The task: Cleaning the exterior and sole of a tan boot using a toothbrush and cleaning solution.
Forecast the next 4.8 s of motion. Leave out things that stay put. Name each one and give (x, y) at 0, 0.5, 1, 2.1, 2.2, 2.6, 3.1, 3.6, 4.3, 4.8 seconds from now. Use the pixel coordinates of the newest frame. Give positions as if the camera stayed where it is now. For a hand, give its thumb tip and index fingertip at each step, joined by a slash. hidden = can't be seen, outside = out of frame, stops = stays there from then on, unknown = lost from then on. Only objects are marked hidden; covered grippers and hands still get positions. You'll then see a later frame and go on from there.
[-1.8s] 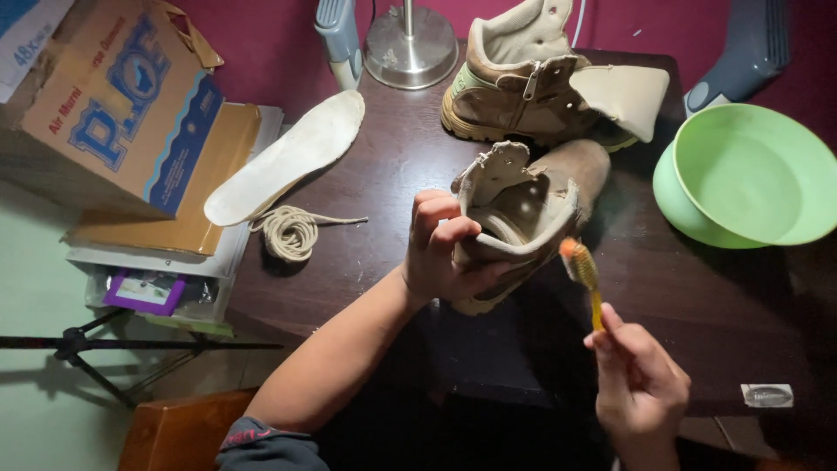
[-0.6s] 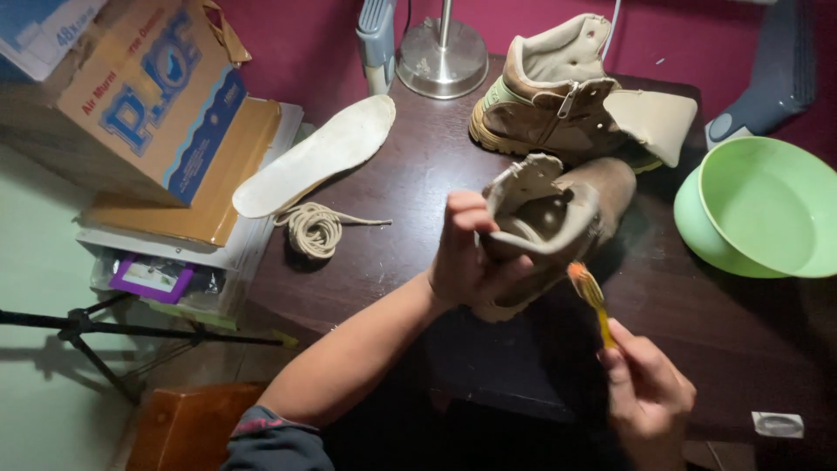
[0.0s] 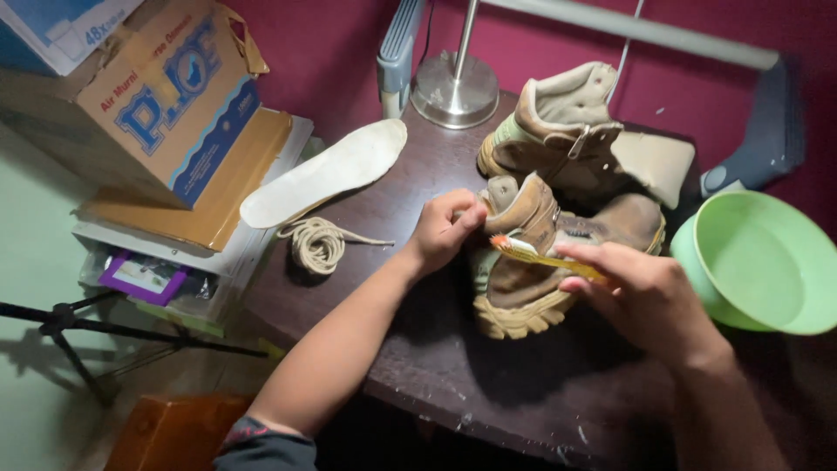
tan boot: (556, 255) (552, 260) (570, 260) (573, 261) (573, 260) (571, 259) (575, 249) stops
yellow toothbrush: (565, 263) (602, 257) (646, 258) (612, 264) (569, 293) (615, 262) (611, 259) (651, 247) (634, 263) (623, 269)
left hand: (482, 210)/(469, 228) (481, 235)/(469, 246) (505, 250)/(468, 248) (504, 247)/(466, 246) (504, 247)/(466, 246) (503, 247)/(465, 245) (517, 246)/(524, 226) (516, 252)/(529, 240) stops
right hand: (569, 287)/(562, 251) (606, 278)/(604, 255) (646, 264)/(646, 262) (620, 268)/(618, 268) (572, 289)/(576, 285) (616, 258)/(622, 258) (622, 257)/(626, 256) (650, 248)/(652, 250) (638, 266)/(641, 268) (629, 270)/(632, 268)

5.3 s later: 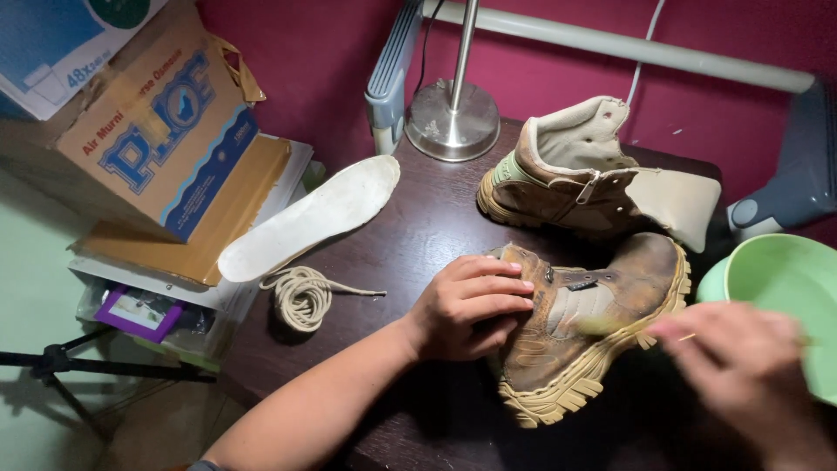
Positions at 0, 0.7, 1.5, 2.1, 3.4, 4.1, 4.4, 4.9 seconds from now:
yellow toothbrush: (650, 328) (695, 299) (675, 318) (728, 288) (616, 345) (620, 347) (703, 303) (701, 295)
right hand: (659, 333)/(656, 330) (698, 299)/(703, 306) (681, 320)/(674, 322) (733, 292)/(737, 289) (627, 341)/(623, 340) (629, 349)/(632, 342) (715, 312)/(708, 313) (703, 298)/(706, 302)

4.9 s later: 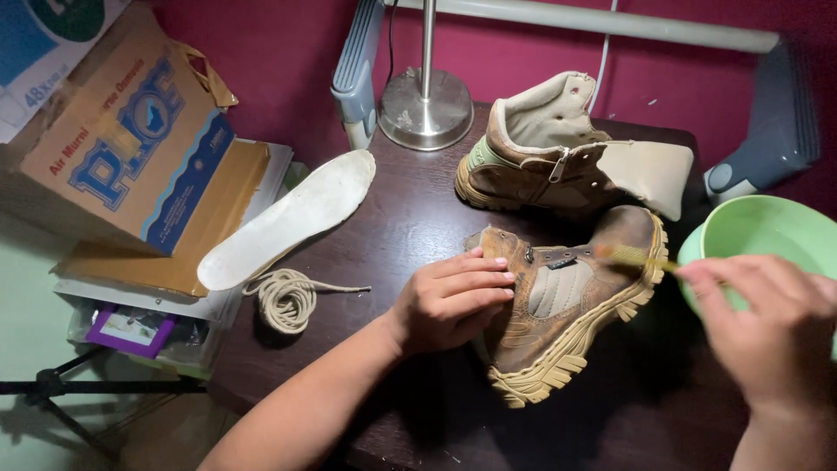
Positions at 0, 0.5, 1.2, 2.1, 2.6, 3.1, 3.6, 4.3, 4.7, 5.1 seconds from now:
tan boot: (561, 297) (560, 299) (564, 296) (560, 297) (562, 300) (581, 320) (571, 319) (572, 309) (565, 303) (570, 316)
yellow toothbrush: (680, 270) (687, 268) (593, 325) (653, 290) (661, 278) (620, 303) (673, 280) (634, 293) (657, 284) (651, 296)
left hand: (500, 306)/(510, 298) (502, 305)/(509, 297) (502, 302)/(510, 295) (502, 302)/(508, 296) (502, 306)/(507, 298) (517, 327)/(519, 319) (548, 381)/(543, 360) (507, 320)/(490, 303) (516, 323)/(500, 272) (513, 306)/(497, 263)
right hand: (682, 272)/(685, 276) (683, 271)/(691, 273) (603, 325)/(597, 321) (652, 291)/(649, 295) (659, 278)/(671, 276) (608, 298)/(618, 296) (663, 279)/(672, 283) (634, 292)/(644, 293) (660, 280)/(671, 282) (653, 291)/(665, 290)

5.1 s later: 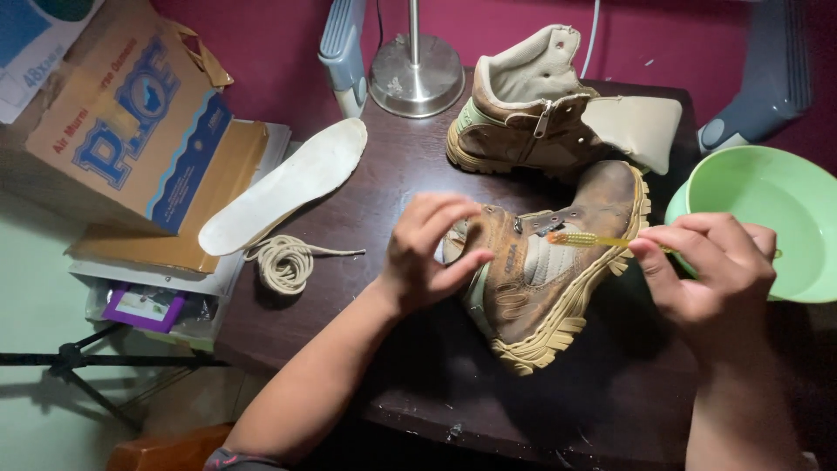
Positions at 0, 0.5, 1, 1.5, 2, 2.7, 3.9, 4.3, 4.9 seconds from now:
tan boot: (549, 262) (552, 264) (551, 320) (549, 314) (545, 315) (547, 318) (534, 313) (551, 315) (555, 314)
yellow toothbrush: (633, 243) (636, 245) (645, 246) (613, 297) (605, 286) (579, 288) (554, 254) (619, 257) (608, 267)
left hand: (495, 255)/(479, 215) (520, 257)/(512, 204) (509, 306)/(518, 246) (509, 299)/(505, 241) (514, 307)/(507, 249) (492, 347)/(514, 242) (475, 341)/(499, 205) (479, 340)/(509, 222) (470, 351)/(512, 228)
right hand: (634, 238)/(647, 237) (639, 241)/(647, 234) (651, 244)/(658, 237) (602, 301)/(616, 278) (606, 279)/(621, 280) (588, 272)/(584, 277) (545, 250)/(565, 251) (614, 256)/(629, 260) (601, 265)/(617, 266)

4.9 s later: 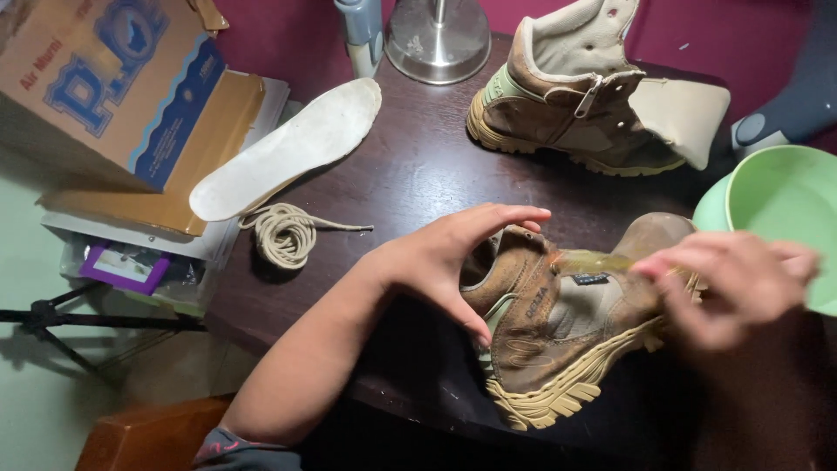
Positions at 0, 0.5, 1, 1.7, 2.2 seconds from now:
yellow toothbrush: (638, 266) (597, 311) (641, 282) (716, 259) (759, 262)
left hand: (484, 344)/(542, 217) (489, 339)/(538, 235) (505, 342)/(548, 239) (577, 312)/(565, 271) (583, 348)/(577, 335)
right hand: (631, 263)/(648, 266) (612, 299)/(621, 306) (638, 278)/(653, 283) (732, 257)/(746, 253) (771, 256)/(785, 261)

